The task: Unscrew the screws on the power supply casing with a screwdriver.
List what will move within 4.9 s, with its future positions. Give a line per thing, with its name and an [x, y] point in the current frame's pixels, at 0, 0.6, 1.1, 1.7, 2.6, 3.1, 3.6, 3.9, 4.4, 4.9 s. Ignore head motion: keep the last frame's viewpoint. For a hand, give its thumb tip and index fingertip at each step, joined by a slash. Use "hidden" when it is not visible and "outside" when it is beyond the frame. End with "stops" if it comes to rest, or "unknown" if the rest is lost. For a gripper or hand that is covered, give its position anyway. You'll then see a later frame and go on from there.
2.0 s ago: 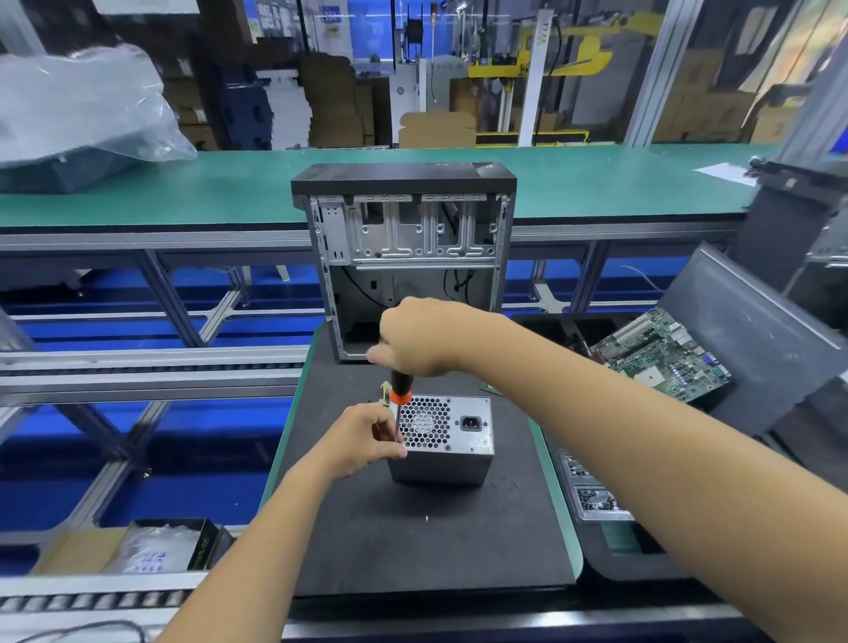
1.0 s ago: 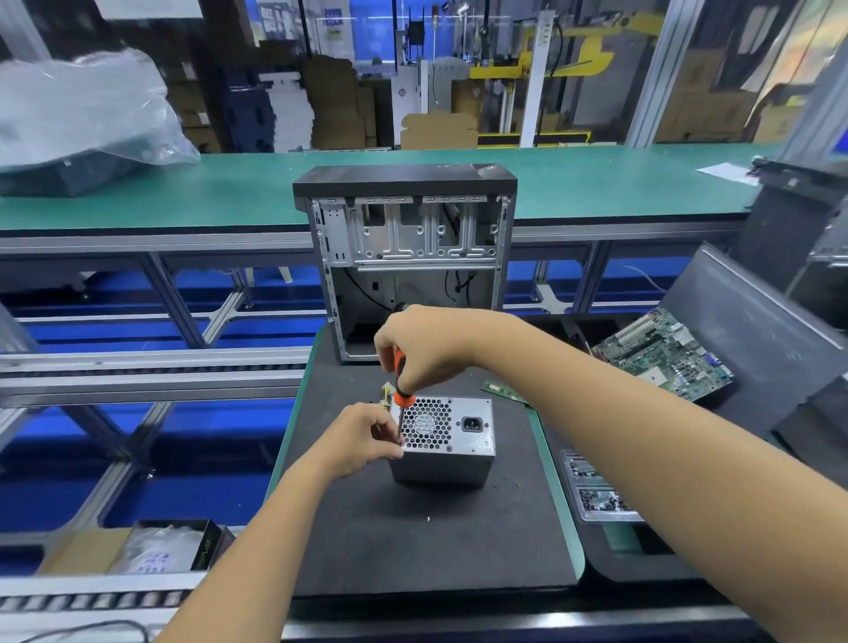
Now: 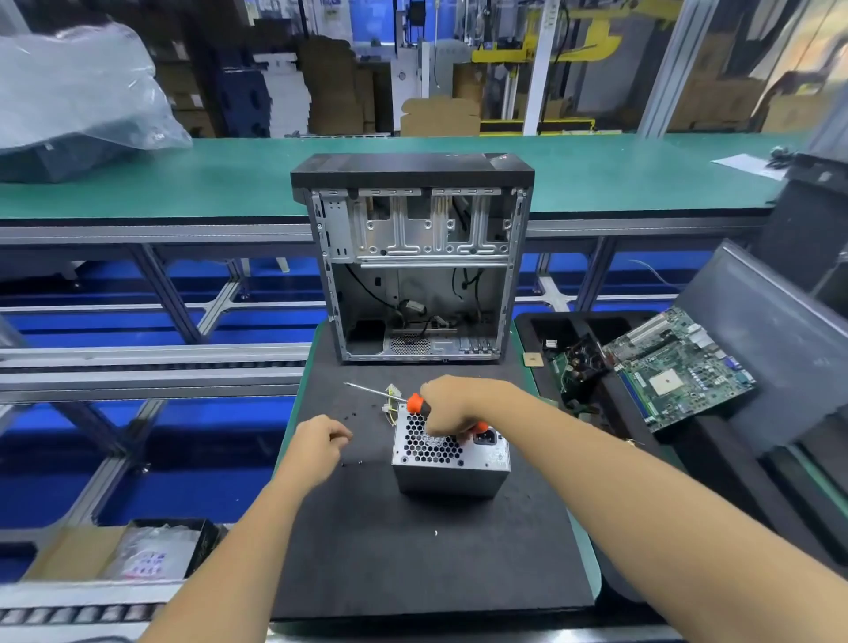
orange and black screwdriver: [417, 404] [416, 407] [424, 389] [477, 399] [484, 414] [478, 419] [479, 416] stops
left hand: [338, 438]/[350, 436] [359, 446]/[367, 450] [342, 412]/[354, 403] [455, 435]/[456, 437] [458, 461]/[464, 462] [461, 459]/[458, 464] [461, 459]/[454, 462] [464, 459]/[462, 463] [459, 462]/[456, 462] [453, 460]/[461, 457]
right hand: [442, 418]/[441, 414] [435, 421]/[430, 405] [442, 404]/[446, 395] [476, 387]/[477, 374] [476, 379]/[496, 380] [473, 399]/[479, 391] [467, 375]/[483, 380] [470, 386]/[496, 391] [472, 384]/[493, 380] [467, 378]/[494, 371]

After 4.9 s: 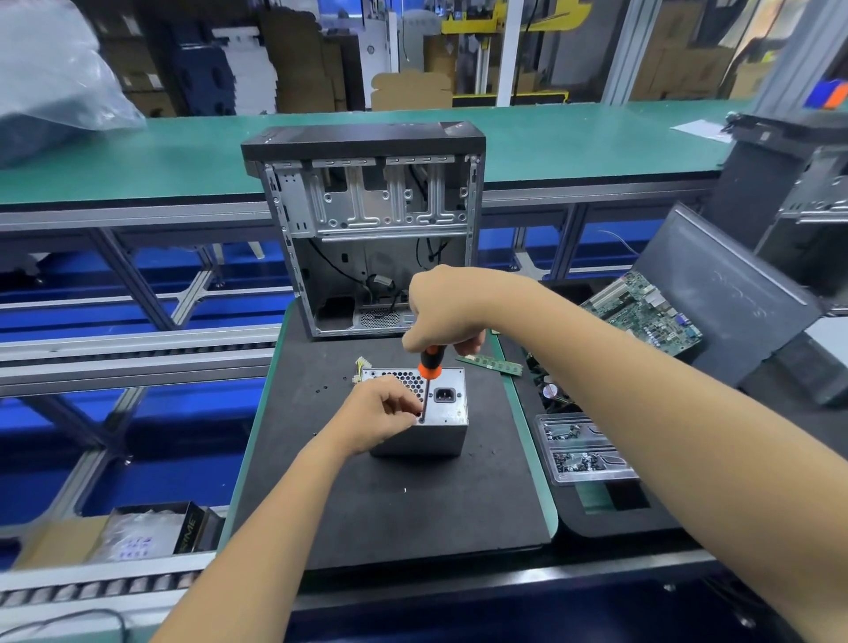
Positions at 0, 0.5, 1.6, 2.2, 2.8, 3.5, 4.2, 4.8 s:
orange and black screwdriver: [431, 365] [417, 369] [419, 370] [427, 372] [419, 367] [423, 364] [421, 367] [413, 368]
left hand: [413, 418]/[420, 414] [416, 415]/[419, 417] [422, 423]/[421, 421] [414, 419]/[419, 420] [426, 424]/[417, 421] stops
right hand: [415, 335]/[439, 327] [402, 342]/[420, 344] [410, 356]/[418, 348] [408, 327]/[425, 337] [368, 352]/[405, 332] [386, 317]/[408, 327] [396, 332]/[403, 325] [401, 343]/[387, 332]

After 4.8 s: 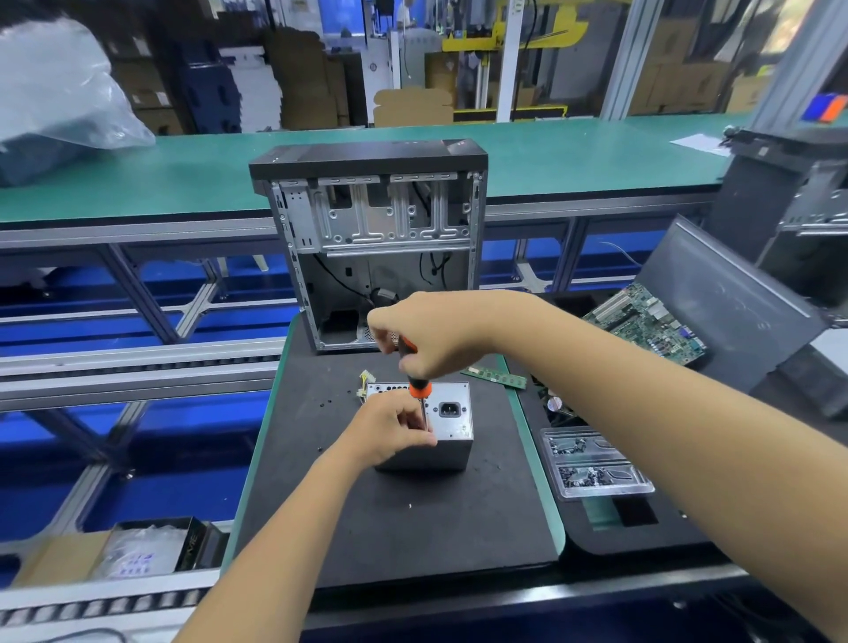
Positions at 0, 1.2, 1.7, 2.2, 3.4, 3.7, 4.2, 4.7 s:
orange and black screwdriver: [419, 384] [419, 382] [422, 382] [425, 380] [429, 375] [425, 377] [433, 369] [404, 371]
left hand: [434, 440]/[423, 434] [436, 442]/[422, 434] [436, 442]/[424, 436] [431, 443]/[427, 434] [432, 441]/[421, 432] [435, 441]/[416, 431] [432, 436]/[417, 433] [341, 396]/[332, 398]
right hand: [407, 360]/[393, 349] [408, 375]/[401, 354] [415, 365]/[412, 355] [408, 370]/[405, 354] [379, 341]/[434, 339] [418, 365]/[413, 350] [414, 329]/[433, 329] [425, 383]/[431, 378]

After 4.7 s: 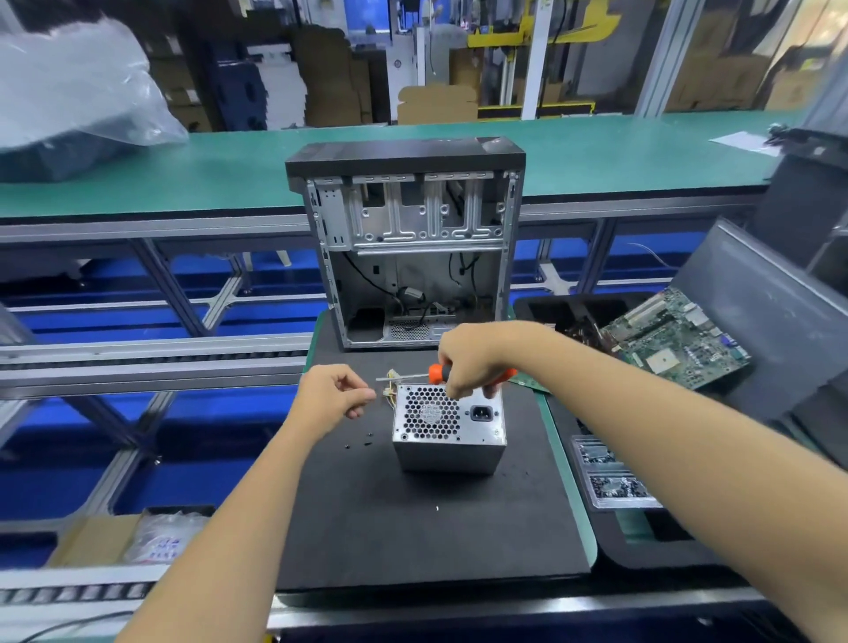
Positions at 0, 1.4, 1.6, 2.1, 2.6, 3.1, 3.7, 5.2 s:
orange and black screwdriver: [439, 374] [413, 372] [434, 364] [483, 363] [481, 358] [479, 359] [476, 361] [470, 362]
left hand: [372, 395]/[363, 397] [341, 384]/[350, 356] [399, 371]/[407, 362] [467, 408]/[472, 404] [462, 410]/[464, 413] [460, 406]/[461, 411] [459, 408]/[464, 412] [472, 408]/[465, 410]
right hand: [459, 386]/[466, 382] [432, 382]/[433, 380] [447, 372]/[460, 369] [472, 343]/[485, 323] [474, 333]/[492, 312] [470, 333]/[488, 319] [468, 339]/[489, 325] [423, 329]/[466, 321]

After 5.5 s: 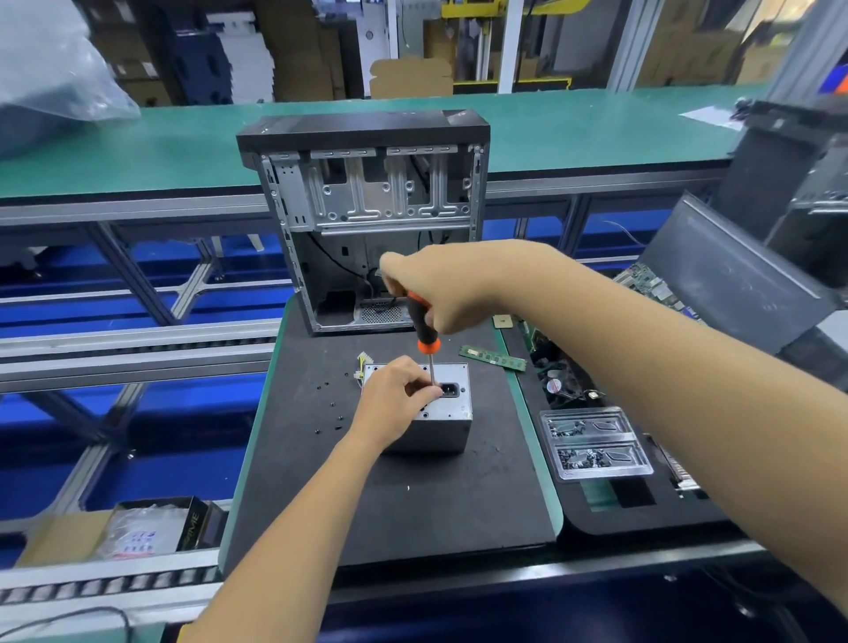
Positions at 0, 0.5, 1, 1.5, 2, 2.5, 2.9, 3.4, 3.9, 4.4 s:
right hand: [426, 313]/[409, 295] [419, 327]/[411, 314] [409, 333]/[411, 316] [386, 326]/[411, 313] [411, 299]/[433, 302] [399, 292]/[431, 295] [405, 292]/[437, 296] [401, 294]/[437, 294] [428, 317]/[412, 303] [435, 340]/[414, 311]

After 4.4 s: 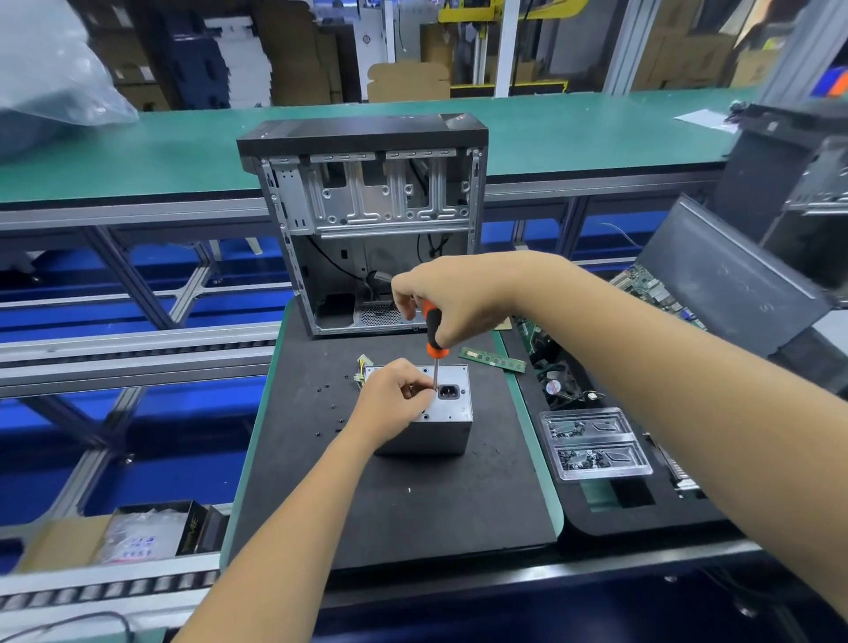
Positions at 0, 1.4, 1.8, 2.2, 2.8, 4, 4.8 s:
orange and black screwdriver: [437, 342] [434, 338] [437, 336] [449, 338] [451, 331] [442, 338] [436, 336]
right hand: [436, 341]/[415, 313] [409, 317]/[428, 301] [407, 308]/[428, 296] [421, 303]/[442, 295] [427, 295]/[452, 287] [430, 313]/[448, 303] [420, 290]/[448, 289]

